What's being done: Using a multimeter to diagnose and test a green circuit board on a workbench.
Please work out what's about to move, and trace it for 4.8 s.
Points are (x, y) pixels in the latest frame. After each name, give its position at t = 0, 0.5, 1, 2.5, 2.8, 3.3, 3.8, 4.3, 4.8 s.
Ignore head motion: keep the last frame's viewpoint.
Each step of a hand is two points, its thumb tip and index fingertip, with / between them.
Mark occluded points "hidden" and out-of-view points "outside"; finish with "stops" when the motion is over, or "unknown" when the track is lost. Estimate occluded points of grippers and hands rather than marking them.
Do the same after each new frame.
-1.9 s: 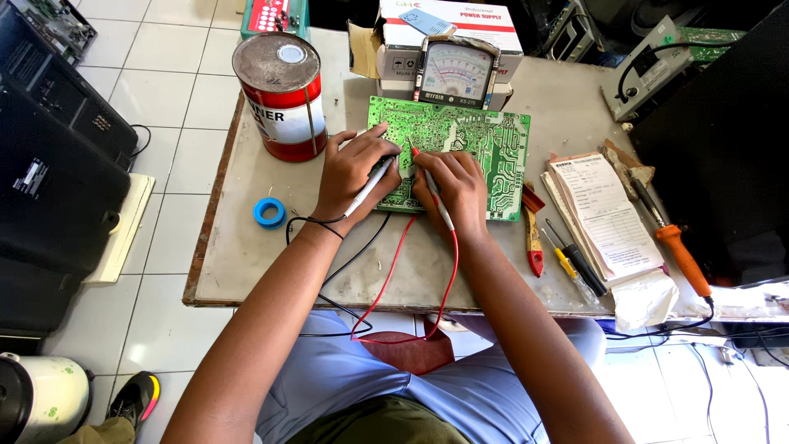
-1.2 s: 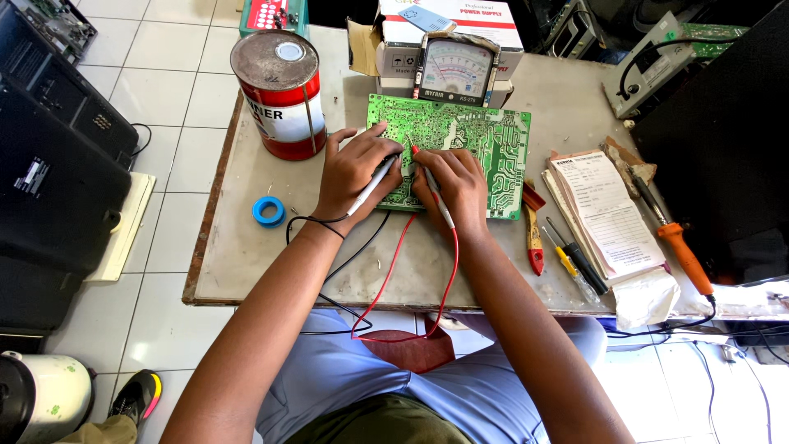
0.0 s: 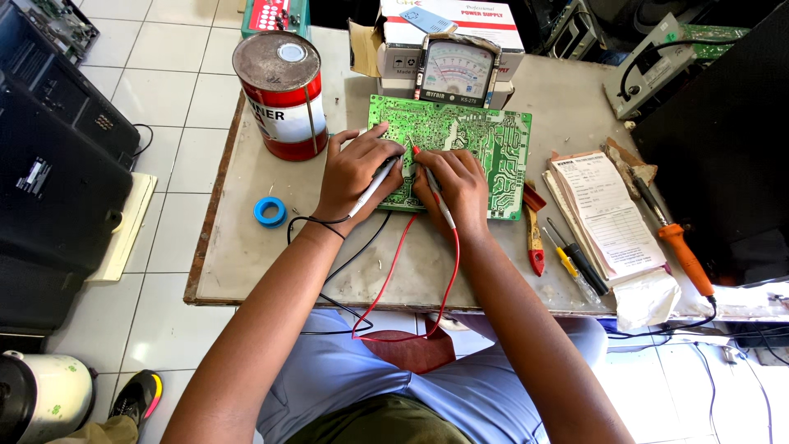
multimeter probe with black tip and lead: (374, 186) (370, 188) (366, 168) (377, 172) stops
left hand: (399, 159)/(403, 156) (398, 158)/(401, 155) (399, 143)/(405, 134) (403, 144)/(410, 138) stops

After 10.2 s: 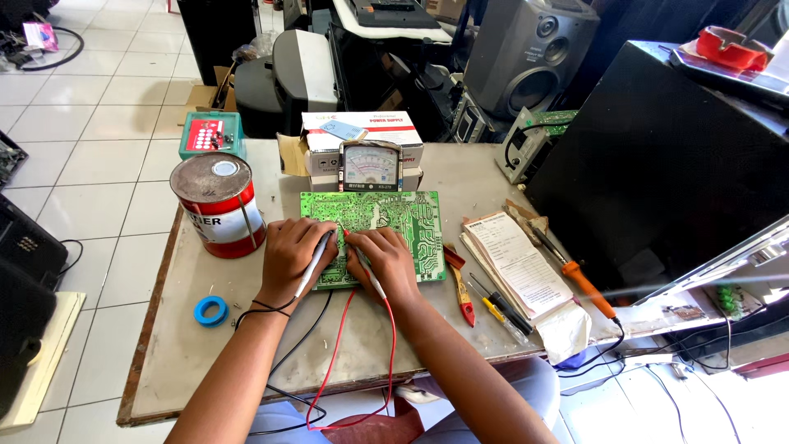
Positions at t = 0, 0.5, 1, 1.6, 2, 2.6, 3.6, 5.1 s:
multimeter probe with red tip and lead: (365, 265) (384, 266) stops
left hand: (333, 234)/(336, 227) (329, 234)/(324, 230) (335, 239)/(331, 234) (335, 242)/(330, 235) (335, 242)/(326, 237) stops
right hand: (349, 254)/(344, 243) (373, 245)/(375, 227) (377, 246)/(364, 228) (378, 247)/(359, 223) (377, 248)/(358, 224) (372, 251)/(358, 222) (378, 244)/(361, 221) (375, 243)/(360, 223)

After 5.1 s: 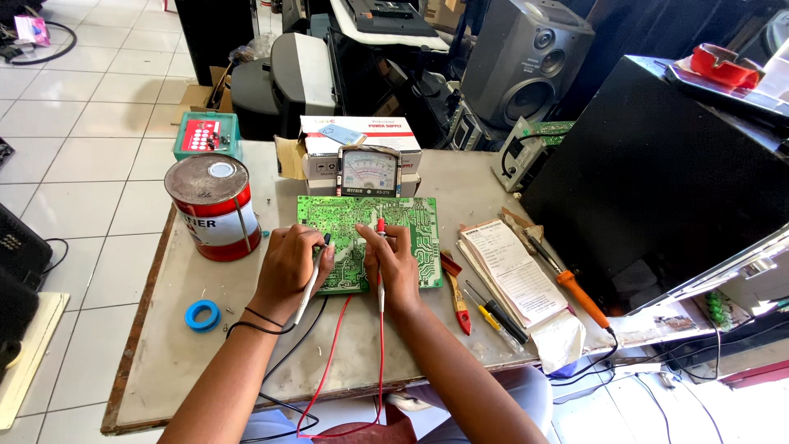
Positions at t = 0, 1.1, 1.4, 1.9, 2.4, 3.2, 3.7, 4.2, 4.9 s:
multimeter probe with black tip and lead: (311, 282) (311, 285) (310, 288) (307, 289) (306, 291) (321, 281) (322, 288) (324, 292) (335, 296)
left hand: (331, 247)/(322, 246) (334, 250)/(324, 245) (336, 262)/(325, 250) (333, 280)/(326, 251) (336, 284)/(331, 253) (343, 256)/(334, 249) (345, 259)/(335, 252) (348, 267)/(339, 256) (361, 273)/(350, 256)
right hand: (372, 247)/(358, 227) (354, 253)/(352, 245) (348, 255)/(351, 236) (345, 260)/(342, 246) (346, 262)/(340, 250) (348, 259)/(341, 241) (348, 260)/(340, 237) (347, 263)/(337, 242) (351, 262)/(340, 245)

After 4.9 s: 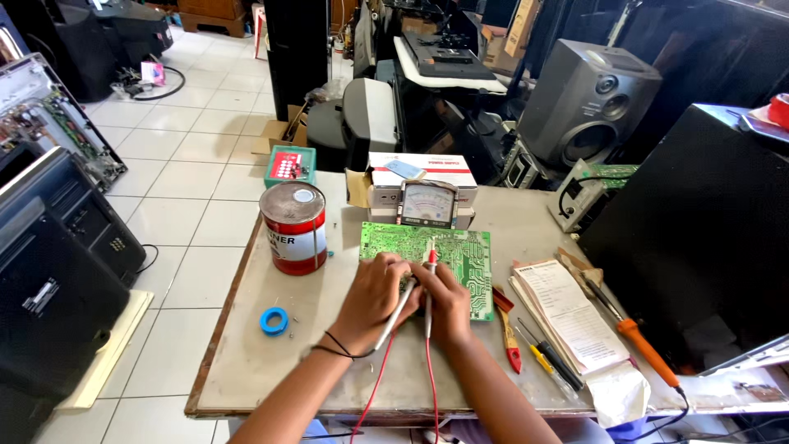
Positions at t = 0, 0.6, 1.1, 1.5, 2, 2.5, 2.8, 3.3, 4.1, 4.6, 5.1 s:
multimeter probe with black tip and lead: (396, 313) (438, 300) (406, 284) (421, 304) (364, 284) (384, 298) stops
multimeter probe with red tip and lead: (430, 292) (445, 288) (448, 284) (433, 286) (451, 286) (441, 291) (430, 290) (424, 295) stops
left hand: (421, 294)/(412, 277) (483, 415)/(495, 400) (374, 265)/(377, 267) (428, 295)/(437, 263) (384, 261)/(394, 246) (400, 277)/(403, 258) (392, 272)/(395, 263) stops
right hand: (411, 283)/(403, 266) (434, 272)/(429, 251) (436, 266)/(431, 255) (411, 276)/(412, 256) (445, 271)/(440, 239) (423, 268)/(424, 269) (412, 270)/(411, 265) (404, 275)/(403, 267) stops

